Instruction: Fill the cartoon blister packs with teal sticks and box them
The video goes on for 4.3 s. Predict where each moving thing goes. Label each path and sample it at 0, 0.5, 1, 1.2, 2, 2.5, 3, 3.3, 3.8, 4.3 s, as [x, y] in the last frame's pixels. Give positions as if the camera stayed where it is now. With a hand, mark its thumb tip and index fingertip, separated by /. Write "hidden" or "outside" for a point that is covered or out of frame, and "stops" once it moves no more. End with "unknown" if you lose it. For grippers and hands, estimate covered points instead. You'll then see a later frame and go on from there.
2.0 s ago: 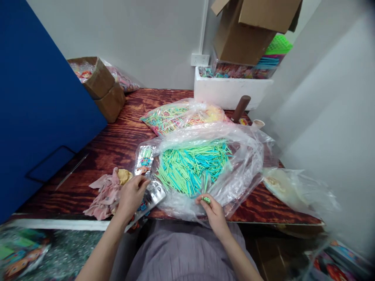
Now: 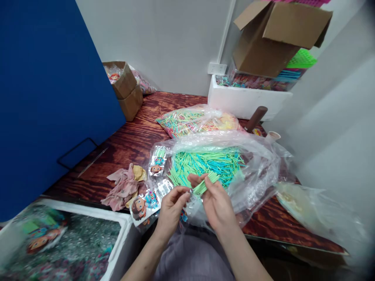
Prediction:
cartoon blister pack: [185, 208] [185, 207] [189, 208] [188, 212] [158, 163] [158, 160] stops
bundle of green sticks: [206, 183] [198, 187] [192, 200] [189, 207] [160, 156] stops
bundle of green and teal sticks: hidden hidden hidden hidden hidden hidden [197, 166] [204, 166] [212, 201] [215, 207]
left hand: [189, 193]/[190, 191] [189, 193]/[189, 190] [193, 207]/[194, 195] [190, 207]/[190, 208] [159, 149]/[158, 150] [154, 158]/[154, 155] [159, 170]/[161, 168] [172, 172]/[174, 170] [213, 209]/[213, 184] [169, 191]/[170, 185]
right hand: [204, 177]/[202, 179] [193, 189]/[189, 180] [205, 200]/[201, 175] [199, 203]/[188, 197] [188, 185]/[189, 185] [189, 183]/[186, 182] [197, 169]/[196, 174] [202, 167]/[201, 172] [208, 204]/[202, 200] [210, 205]/[205, 208]

